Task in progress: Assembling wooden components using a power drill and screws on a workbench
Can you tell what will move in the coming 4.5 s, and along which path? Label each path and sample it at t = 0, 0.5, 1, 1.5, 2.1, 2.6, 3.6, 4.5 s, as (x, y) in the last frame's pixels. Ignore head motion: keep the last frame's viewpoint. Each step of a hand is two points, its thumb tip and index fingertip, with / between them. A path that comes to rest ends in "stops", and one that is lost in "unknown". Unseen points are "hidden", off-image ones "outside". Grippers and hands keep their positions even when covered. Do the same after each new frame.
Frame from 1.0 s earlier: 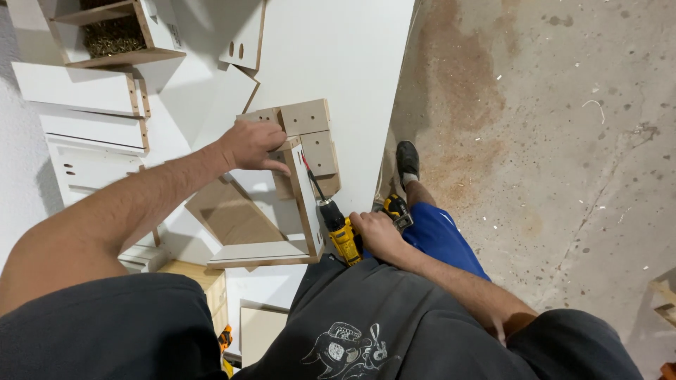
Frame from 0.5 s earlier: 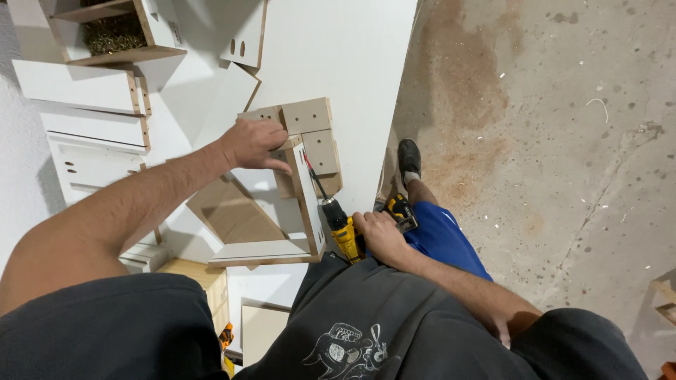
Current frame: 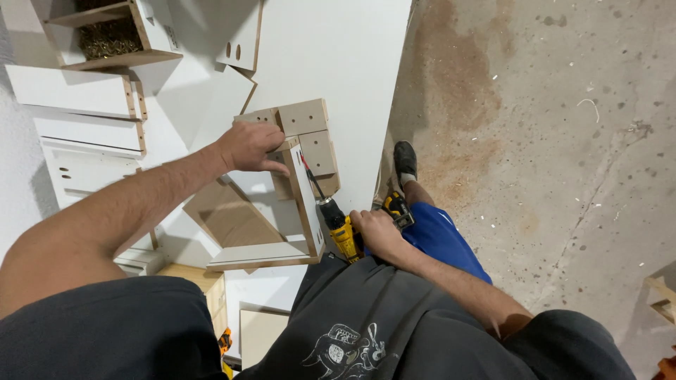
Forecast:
yellow and black cordless drill: (342, 233) (341, 232) (342, 235) (370, 259) (387, 244) (319, 62) (297, 6) (297, 6)
U-shaped white wooden drawer frame: (290, 206) (289, 204) (290, 206) (286, 203) (248, 222) (236, 203) (272, 194) (261, 206)
left hand: (290, 176)/(270, 148) (289, 173)/(271, 147) (289, 175)/(269, 147) (289, 177)/(273, 140) (345, 304)/(347, 296) (296, 212)/(275, 204) (308, 186)/(299, 176) (297, 176)/(287, 175)
right hand: (356, 217)/(360, 224) (354, 222)/(358, 225) (357, 221)/(357, 221) (387, 255)/(377, 234) (376, 231)/(382, 242) (316, 72)/(302, 44) (350, 125)/(340, 115) (296, 169)/(299, 165)

